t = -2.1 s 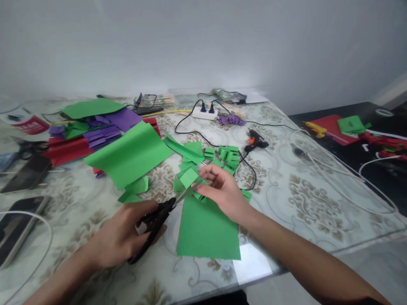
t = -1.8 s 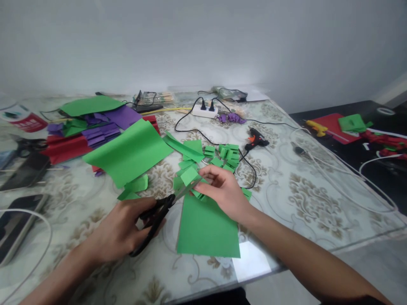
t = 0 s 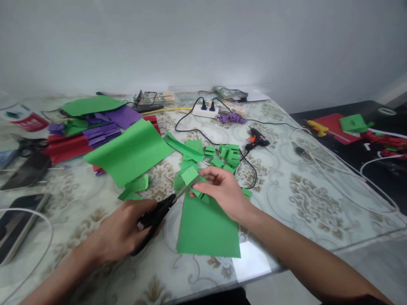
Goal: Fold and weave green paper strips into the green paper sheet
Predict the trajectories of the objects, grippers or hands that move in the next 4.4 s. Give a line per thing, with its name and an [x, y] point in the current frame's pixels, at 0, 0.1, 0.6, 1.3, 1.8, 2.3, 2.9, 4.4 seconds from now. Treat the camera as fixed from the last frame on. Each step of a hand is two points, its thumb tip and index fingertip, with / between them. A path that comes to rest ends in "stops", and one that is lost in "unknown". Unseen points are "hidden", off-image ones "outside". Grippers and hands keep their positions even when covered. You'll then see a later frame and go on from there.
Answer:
black-handled scissors: [167, 204] [167, 204] [167, 204] [167, 204] [166, 203] [167, 203] [167, 203] [156, 184]
small folded green paper piece: [190, 175] [190, 175] [190, 175] [189, 174] [189, 174] [189, 174] [189, 176] [180, 214]
left hand: [155, 220]/[149, 227] [156, 220]/[149, 228] [154, 220]/[151, 226] [157, 217]/[152, 225] [158, 217]/[156, 223] [157, 218]/[152, 226] [154, 218]/[153, 225] [172, 213]/[166, 211]
right hand: [190, 185]/[196, 180] [190, 185]/[196, 180] [190, 185]/[196, 180] [190, 185]/[196, 179] [190, 184]/[196, 179] [191, 184]/[196, 179] [190, 182]/[196, 179] [174, 221]/[181, 202]

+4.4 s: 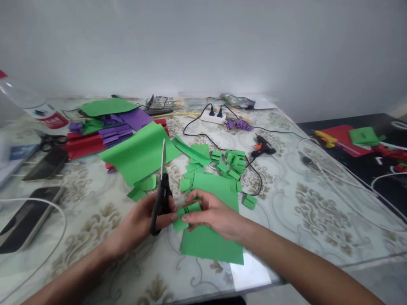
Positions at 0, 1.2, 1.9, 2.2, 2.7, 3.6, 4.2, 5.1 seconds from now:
black-handled scissors: [164, 184] [176, 203] stops
small folded green paper piece: [186, 215] [216, 161] [197, 177] stops
left hand: [179, 214]/[172, 211] [175, 221]/[164, 224] [177, 220]/[166, 223] [178, 219]/[166, 223] [178, 220]/[166, 225] [176, 218]/[166, 223] [174, 218]/[166, 224] [172, 216]/[166, 223]
right hand: [181, 221]/[187, 204] [220, 164]/[225, 159] [202, 183]/[211, 173] [201, 183]/[210, 178] stops

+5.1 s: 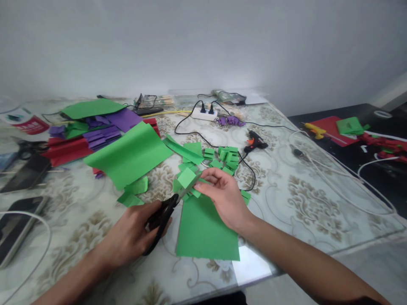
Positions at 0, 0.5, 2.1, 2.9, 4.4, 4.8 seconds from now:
black-handled scissors: [170, 203] [171, 203] [161, 184] stops
small folded green paper piece: [187, 178] [187, 178] [187, 190] [170, 210] [173, 221] [172, 221]
left hand: [165, 218]/[159, 226] [164, 217]/[160, 225] [155, 193]/[152, 189] [164, 208]/[164, 214] [160, 217]/[172, 219] [164, 213]/[167, 215]
right hand: [193, 185]/[200, 178] [192, 185]/[200, 179] [184, 197]/[186, 185] [171, 226]/[169, 206] [173, 215]/[174, 209] [174, 216]/[172, 214]

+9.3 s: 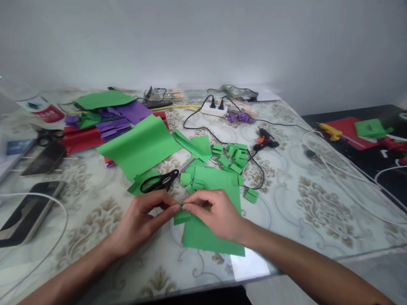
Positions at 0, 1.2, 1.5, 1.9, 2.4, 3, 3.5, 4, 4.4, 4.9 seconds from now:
small folded green paper piece: [182, 213] [188, 203] [186, 201] [182, 201] [182, 204] [182, 205] stops
left hand: [177, 206]/[176, 213] [181, 211]/[179, 211] [177, 209]/[177, 211] [178, 206]/[176, 207] [178, 204]/[174, 209] [177, 204]/[177, 205] [176, 205]/[177, 204] [171, 204]/[178, 205] [177, 205]/[180, 200] [179, 204]/[179, 208]
right hand: [182, 206]/[180, 210] [182, 210]/[186, 195] [182, 210]/[186, 197] [179, 207]/[189, 205] [178, 209]/[189, 208] [179, 210]/[187, 208] [182, 207]/[186, 202] [184, 200]/[183, 202] [182, 203]/[184, 197] [180, 204]/[184, 202]

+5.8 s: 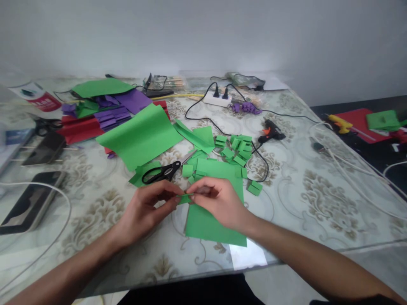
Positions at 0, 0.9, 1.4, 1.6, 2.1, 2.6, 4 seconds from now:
left hand: [179, 198]/[182, 196] [180, 199]/[182, 192] [182, 198]/[180, 190] [182, 197]/[181, 192] [182, 197]/[182, 201] [181, 199]/[181, 202] [181, 207]/[181, 211]
right hand: [188, 198]/[186, 195] [181, 202]/[188, 190] [184, 200]/[184, 193] [185, 198]/[185, 193] [186, 201]/[186, 194] [185, 201]/[189, 186] [182, 205]/[184, 205]

